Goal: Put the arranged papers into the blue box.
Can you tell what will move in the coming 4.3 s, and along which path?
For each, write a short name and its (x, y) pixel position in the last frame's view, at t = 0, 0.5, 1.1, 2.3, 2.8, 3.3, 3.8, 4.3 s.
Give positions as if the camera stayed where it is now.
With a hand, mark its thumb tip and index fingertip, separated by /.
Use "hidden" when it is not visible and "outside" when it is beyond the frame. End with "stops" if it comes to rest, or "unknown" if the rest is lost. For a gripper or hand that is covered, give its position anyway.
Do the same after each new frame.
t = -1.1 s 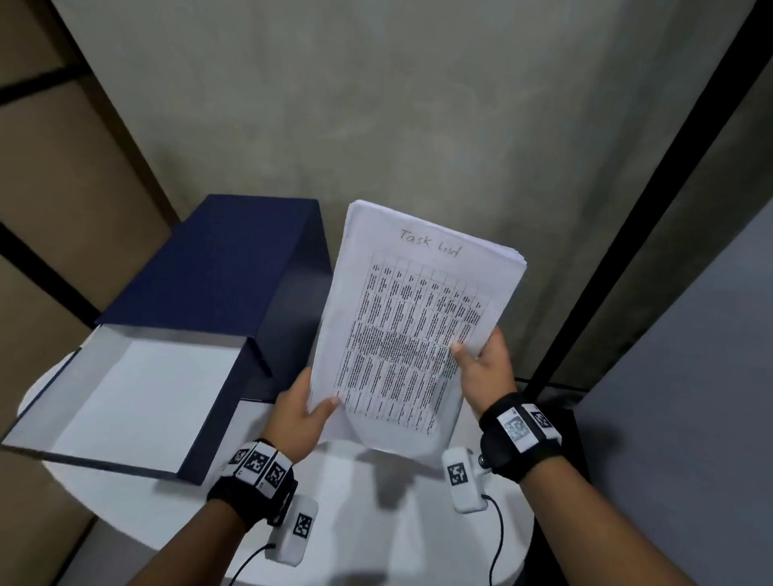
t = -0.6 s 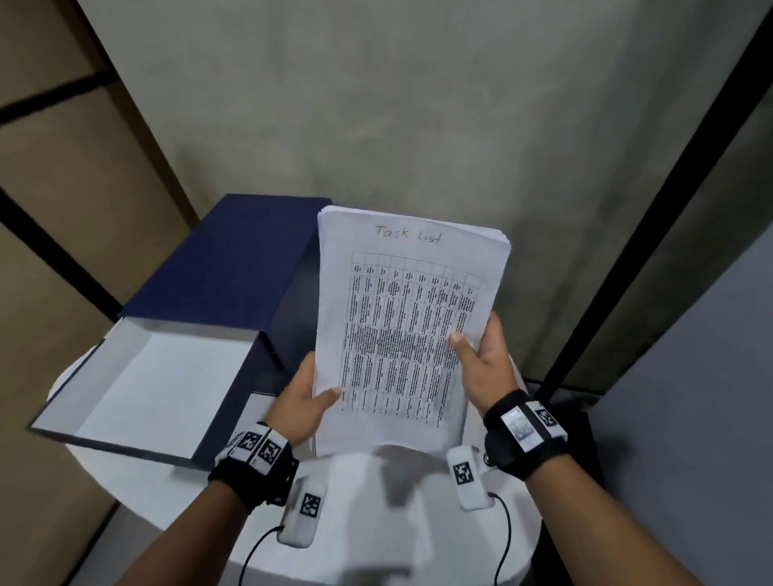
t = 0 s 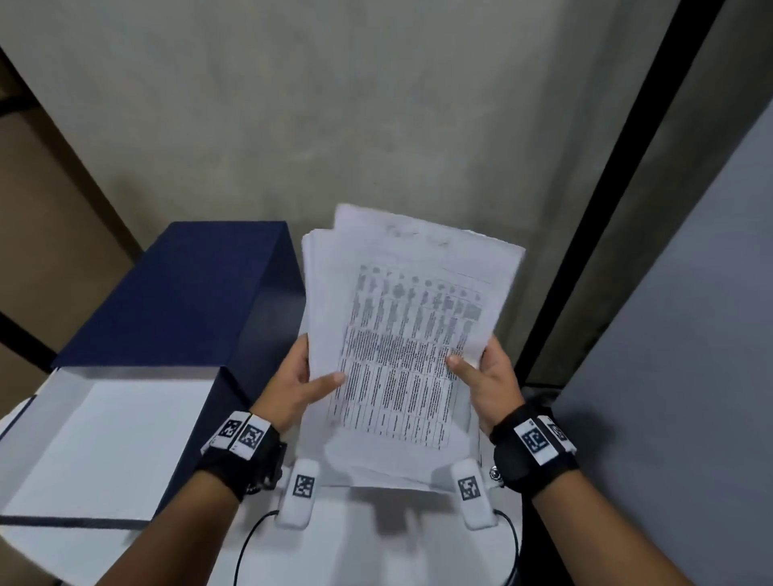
stack of white printed papers: (405, 350) (425, 335) (401, 374) (400, 391) (403, 397) (403, 395) (401, 390) (401, 336)
left hand: (344, 377)/(337, 342) (346, 409)/(347, 382) (339, 360)/(316, 331) (353, 397)/(345, 374) (357, 412)/(355, 393) (360, 415)/(358, 403) (361, 415)/(355, 401) (318, 417)/(324, 398)
right hand: (448, 359)/(455, 327) (460, 360)/(482, 325) (438, 384)/(443, 344) (442, 426)/(449, 386) (453, 428)/(463, 389) (447, 423)/(449, 390) (445, 413)/(446, 395) (438, 362)/(445, 342)

